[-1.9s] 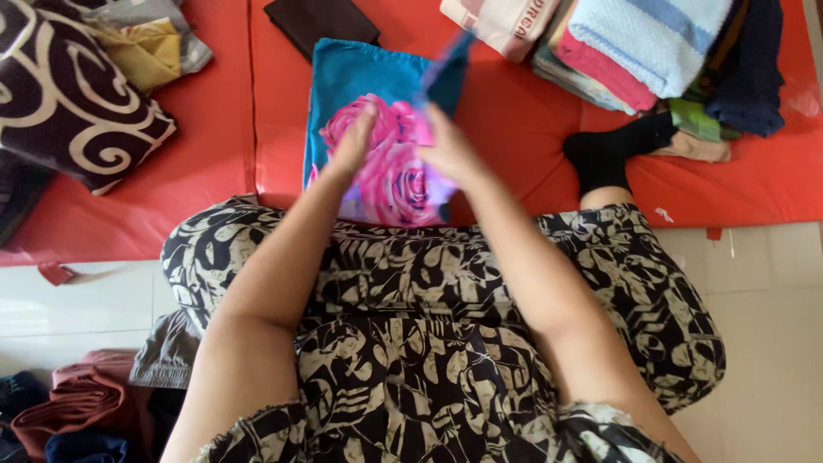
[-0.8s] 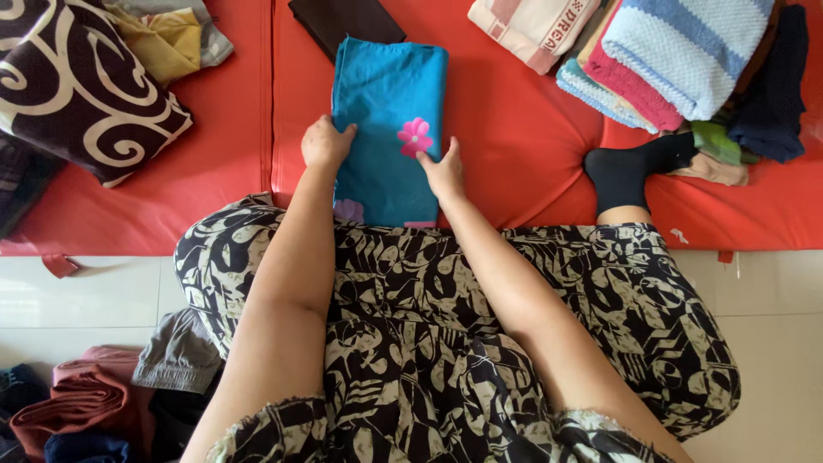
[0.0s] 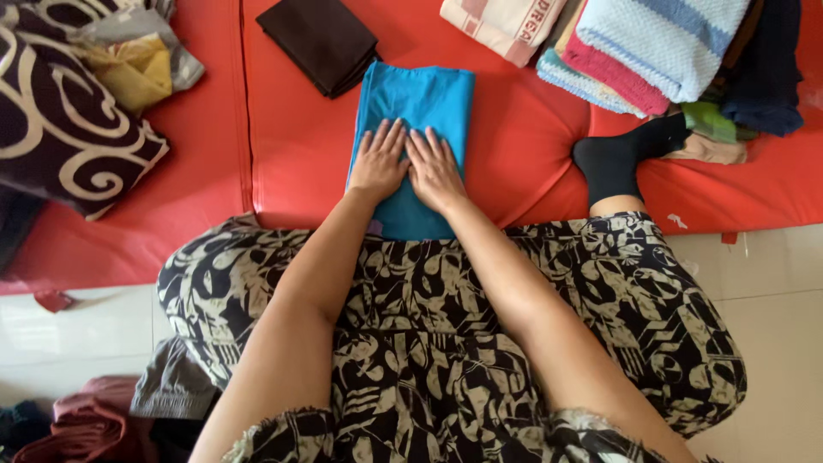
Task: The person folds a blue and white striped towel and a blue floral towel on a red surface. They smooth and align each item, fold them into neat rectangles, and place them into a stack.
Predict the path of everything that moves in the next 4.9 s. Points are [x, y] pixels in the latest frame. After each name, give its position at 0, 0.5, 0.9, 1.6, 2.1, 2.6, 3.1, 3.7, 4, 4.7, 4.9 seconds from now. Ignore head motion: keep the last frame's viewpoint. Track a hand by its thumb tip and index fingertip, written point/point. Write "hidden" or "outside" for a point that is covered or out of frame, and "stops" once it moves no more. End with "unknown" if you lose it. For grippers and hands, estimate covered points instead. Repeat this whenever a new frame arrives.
blue floral towel: [410, 150] [412, 142] [417, 154] [409, 121] [414, 135] [408, 132] [418, 126] [417, 145] [451, 132] [405, 147] [408, 157]
left hand: [413, 157]/[407, 122] [421, 118]/[413, 84] [430, 109]/[416, 78] [412, 147]/[401, 119] [351, 182]/[385, 157] [360, 194]/[375, 168] [385, 150]/[372, 130] [386, 183]/[386, 151] [338, 120]/[334, 115] [310, 88]/[305, 84] [332, 125]/[304, 108]
right hand: [412, 163]/[408, 132] [417, 120]/[425, 87] [419, 110]/[424, 83] [404, 156]/[409, 124] [477, 187]/[442, 174] [464, 182]/[448, 178] [460, 152]/[467, 146] [438, 166]/[444, 151] [548, 103]/[550, 109] [498, 119]/[509, 112] [494, 136]/[512, 126]

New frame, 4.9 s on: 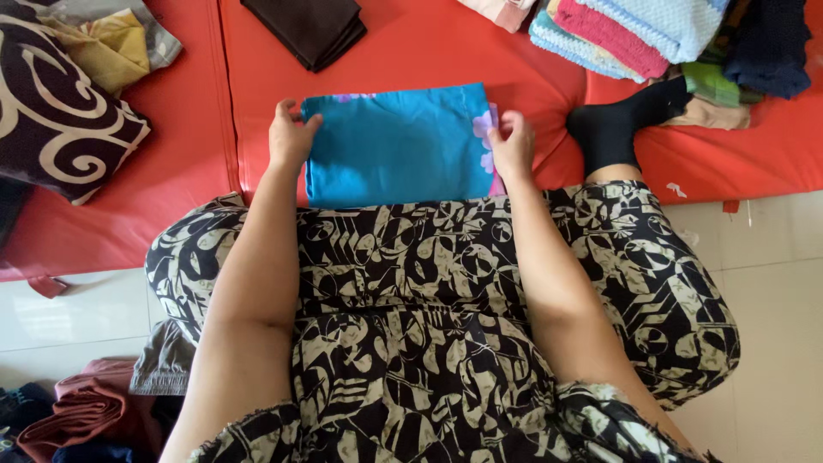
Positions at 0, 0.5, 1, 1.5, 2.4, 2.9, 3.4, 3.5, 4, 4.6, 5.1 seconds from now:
blue floral towel: [400, 147] [396, 146] [386, 119] [396, 103] [395, 118] [397, 108] [390, 114] [387, 113] [395, 119] [391, 108] [390, 119]
left hand: [321, 116]/[292, 98] [325, 126]/[299, 110] [317, 117]/[294, 120] [312, 112]/[292, 111] [311, 128]/[299, 123] [410, 127]/[400, 87] [369, 129]/[346, 94] [363, 128]/[338, 94] [411, 113]/[392, 68] [362, 83]/[339, 53] [405, 136]/[388, 100]
right hand: [488, 123]/[506, 111] [474, 135]/[490, 135] [472, 111]/[483, 111] [486, 113]/[485, 120] [483, 116]/[482, 119] [405, 133]/[407, 113] [416, 134]/[427, 99] [421, 131]/[435, 94] [399, 114]/[391, 84] [433, 75]/[446, 44] [383, 156]/[382, 122]

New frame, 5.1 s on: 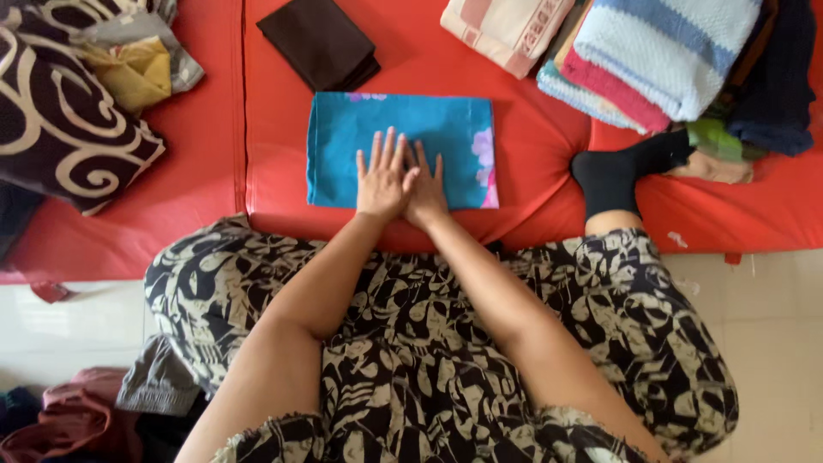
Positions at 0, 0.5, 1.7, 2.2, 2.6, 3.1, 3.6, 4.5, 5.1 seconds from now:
blue floral towel: [401, 150] [402, 147] [429, 130] [426, 147] [430, 156] [434, 151] [439, 161] [443, 147] [450, 146]
left hand: [414, 169]/[400, 133] [364, 161]/[338, 134] [420, 181]/[409, 146] [362, 197]/[396, 176] [378, 205]/[385, 195] [433, 195]/[423, 157] [423, 187]/[402, 150] [439, 120]/[412, 87] [444, 95]/[433, 64]
right hand: [391, 186]/[393, 152] [471, 171]/[492, 143] [502, 142]/[516, 138] [496, 197]/[465, 179] [487, 213]/[459, 206] [424, 196]/[435, 162] [455, 188]/[489, 161] [461, 124]/[486, 97] [454, 97]/[466, 67]

